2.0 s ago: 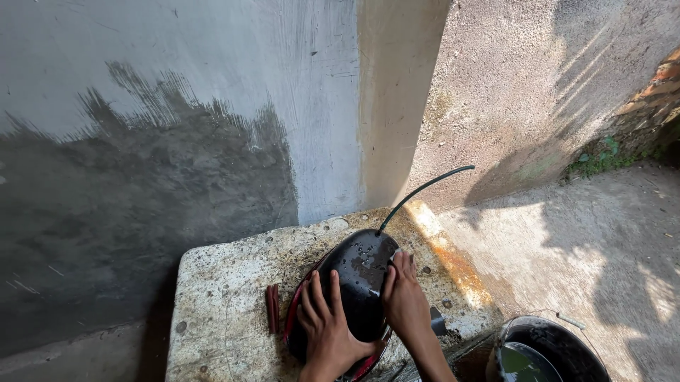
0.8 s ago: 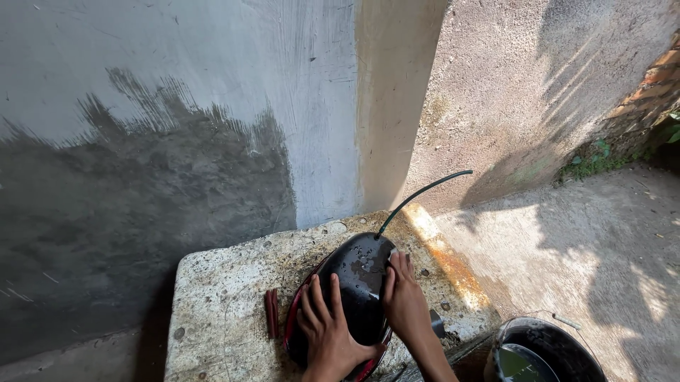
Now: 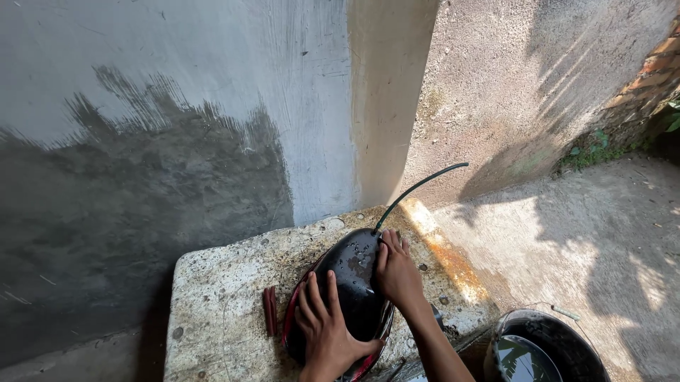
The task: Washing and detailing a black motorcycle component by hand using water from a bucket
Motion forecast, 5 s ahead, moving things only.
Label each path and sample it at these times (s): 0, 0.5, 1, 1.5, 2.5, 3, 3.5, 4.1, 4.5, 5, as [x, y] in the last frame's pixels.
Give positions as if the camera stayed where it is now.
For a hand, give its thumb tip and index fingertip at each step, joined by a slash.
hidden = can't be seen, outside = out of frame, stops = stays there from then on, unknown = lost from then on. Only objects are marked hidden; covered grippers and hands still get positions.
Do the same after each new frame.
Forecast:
right hand: [382, 247]/[388, 234] [381, 247]/[389, 234] [385, 249]/[393, 235] [384, 250]/[394, 235] [387, 251]/[393, 237] [388, 254]/[395, 239] [387, 251]/[393, 237] [386, 255]/[394, 241] [388, 260]/[398, 245] [387, 265]/[395, 252]

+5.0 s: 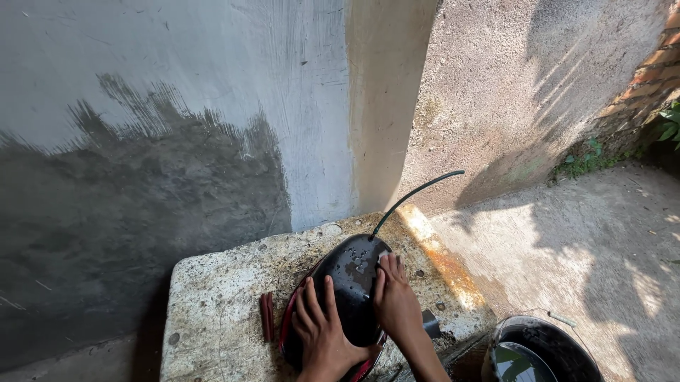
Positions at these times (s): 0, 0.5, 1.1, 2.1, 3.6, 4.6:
small gray piece of sandpaper: [384, 256] [381, 260] [384, 244] [385, 254] [383, 273] [387, 260]
left hand: [380, 343]/[326, 280] [379, 343]/[327, 279] [378, 345]/[327, 280] [381, 345]/[328, 279] [351, 336]/[331, 281] [384, 343]/[331, 280]
right hand: [379, 272]/[388, 258] [377, 276]/[386, 262] [380, 259]/[386, 245] [381, 266]/[389, 253] [378, 294]/[386, 277] [383, 276]/[392, 261]

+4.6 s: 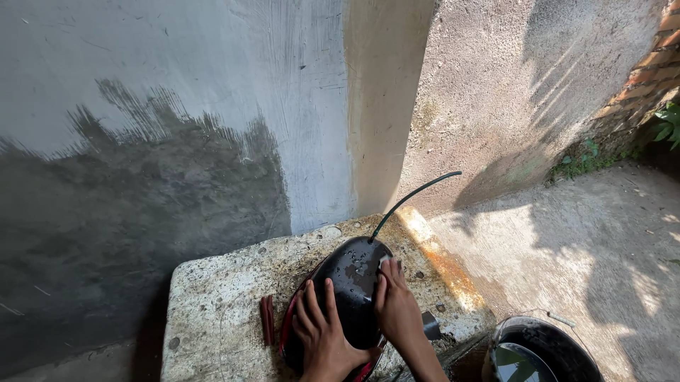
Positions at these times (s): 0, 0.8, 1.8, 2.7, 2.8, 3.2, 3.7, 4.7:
small gray piece of sandpaper: [384, 262] [382, 269] [378, 258] [378, 241] [378, 253] [379, 241] stops
right hand: [380, 278]/[388, 263] [380, 291]/[385, 271] [375, 279]/[383, 260] [375, 251]/[385, 239] [375, 270]/[384, 253] [376, 250]/[384, 235] stops

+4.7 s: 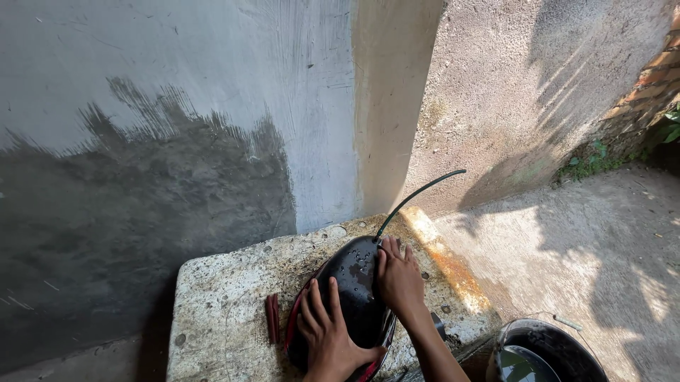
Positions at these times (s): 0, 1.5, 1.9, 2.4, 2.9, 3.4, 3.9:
small gray piece of sandpaper: [381, 242] [384, 242] [386, 252] [385, 250] [388, 254] stops
right hand: [379, 251]/[389, 239] [382, 249]/[391, 237] [381, 264]/[390, 251] [382, 262]/[389, 250] [383, 266]/[391, 255] [381, 272]/[389, 262] [385, 272]/[393, 261]

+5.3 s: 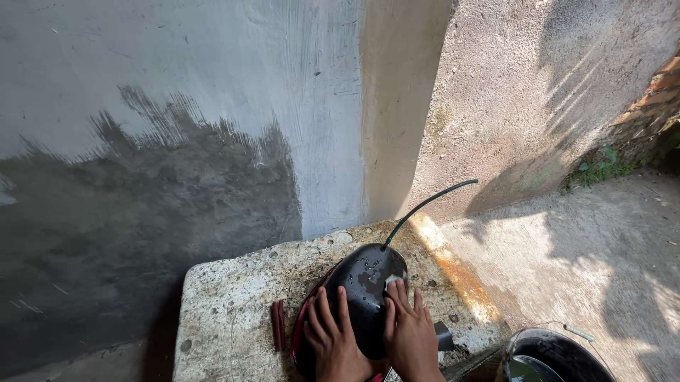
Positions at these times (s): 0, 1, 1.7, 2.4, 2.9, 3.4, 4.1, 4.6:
small gray piece of sandpaper: [392, 281] [392, 266] [388, 289] [388, 258] [386, 272] [386, 283] [388, 258] [390, 257]
left hand: [369, 345]/[341, 291] [397, 356]/[340, 290] [366, 347]/[341, 291] [392, 355]/[339, 290] [392, 354]/[340, 288] [377, 348]/[340, 290] [394, 355]/[340, 289] [394, 354]/[340, 288]
right hand: [386, 303]/[394, 287] [387, 285]/[393, 271] [386, 310]/[390, 294] [385, 272]/[390, 259] [383, 289]/[388, 273] [383, 304]/[387, 286] [384, 272]/[392, 259] [387, 269]/[395, 257]

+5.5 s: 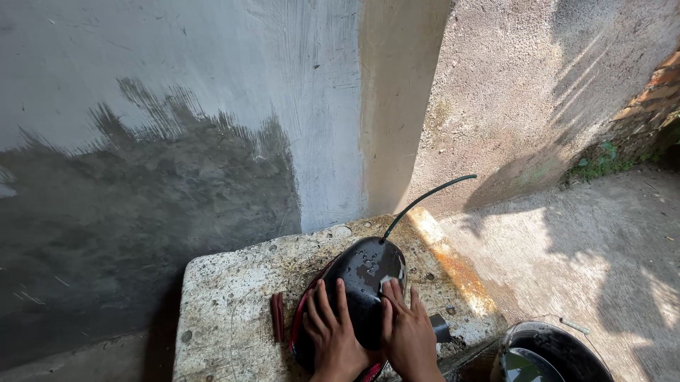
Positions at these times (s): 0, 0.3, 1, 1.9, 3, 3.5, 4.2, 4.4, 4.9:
small gray piece of sandpaper: [386, 283] [386, 265] [382, 288] [377, 288] [379, 296] [376, 295] [370, 257] [373, 265] [372, 268]
left hand: [378, 339]/[338, 283] [390, 346]/[338, 283] [354, 329]/[339, 284] [353, 328]/[340, 286] [360, 327]/[341, 286] [361, 328]/[340, 287] [393, 352]/[339, 286] [384, 346]/[338, 285] [385, 346]/[339, 286]
right hand: [384, 304]/[388, 289] [381, 283]/[389, 267] [380, 311]/[384, 291] [374, 313]/[378, 291] [375, 324]/[379, 299] [373, 323]/[378, 299] [367, 275]/[373, 258] [370, 288]/[377, 268] [369, 290]/[374, 270]

